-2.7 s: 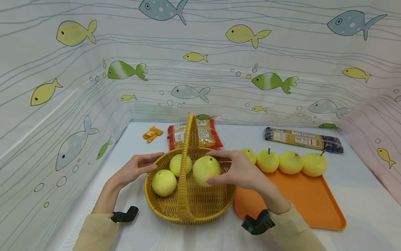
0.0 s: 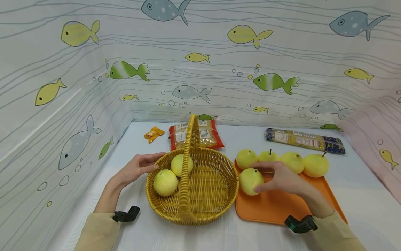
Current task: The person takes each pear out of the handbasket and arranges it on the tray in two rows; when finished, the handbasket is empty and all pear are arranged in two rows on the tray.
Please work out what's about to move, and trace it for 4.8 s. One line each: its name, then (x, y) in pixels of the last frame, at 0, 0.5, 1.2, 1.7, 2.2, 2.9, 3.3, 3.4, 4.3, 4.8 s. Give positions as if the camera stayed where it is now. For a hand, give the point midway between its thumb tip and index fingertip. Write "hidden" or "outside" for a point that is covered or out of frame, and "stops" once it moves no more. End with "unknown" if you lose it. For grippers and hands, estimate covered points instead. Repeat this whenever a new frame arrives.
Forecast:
right hand: (248, 179) (247, 181) (250, 182) (250, 181) (250, 181) (254, 178) (258, 172) (258, 170) (251, 165) (229, 163)

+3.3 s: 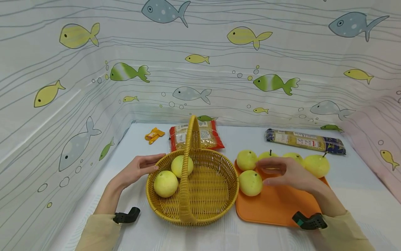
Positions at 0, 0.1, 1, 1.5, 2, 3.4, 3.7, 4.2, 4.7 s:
right hand: (259, 173) (259, 171) (252, 166) (229, 164) (200, 157) (178, 165) (178, 166) stops

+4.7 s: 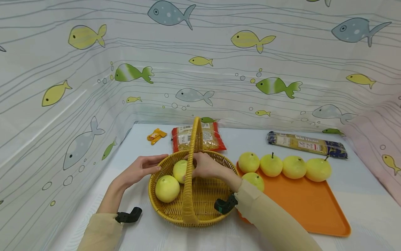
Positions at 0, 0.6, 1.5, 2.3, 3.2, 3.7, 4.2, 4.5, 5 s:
yellow-green pear: (184, 172) (187, 168) (202, 167) (223, 166) (269, 162) (279, 167) (281, 170) (282, 174) (280, 185)
right hand: (179, 169) (182, 170) (197, 165) (221, 163) (269, 158) (278, 164) (280, 167) (281, 171) (279, 181)

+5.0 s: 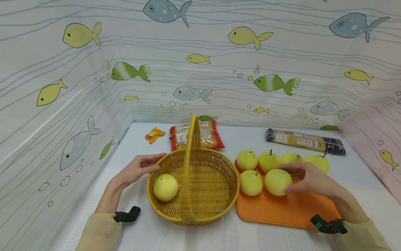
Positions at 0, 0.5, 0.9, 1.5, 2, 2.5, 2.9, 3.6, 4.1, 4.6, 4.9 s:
right hand: (277, 178) (276, 184) (277, 185) (278, 183) (278, 182) (279, 181) (283, 178) (286, 171) (285, 170) (284, 169) (280, 169)

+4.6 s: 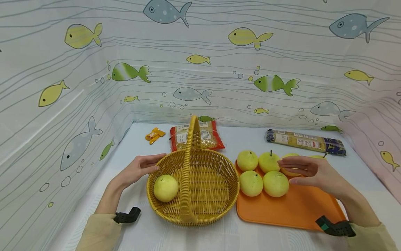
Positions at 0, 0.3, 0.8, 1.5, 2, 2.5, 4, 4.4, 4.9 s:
right hand: (284, 169) (280, 170) (268, 171) (230, 176) (197, 179) (174, 184) (159, 191) (158, 194) (159, 195)

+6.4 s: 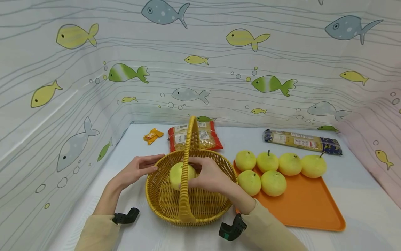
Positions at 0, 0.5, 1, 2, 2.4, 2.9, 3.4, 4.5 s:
yellow-green pear: (182, 176) (196, 177) (209, 177) (226, 176) (237, 173) (252, 170) (265, 165) (292, 159)
right hand: (178, 174) (189, 175) (203, 174) (221, 173) (232, 170) (249, 167) (263, 161) (290, 154)

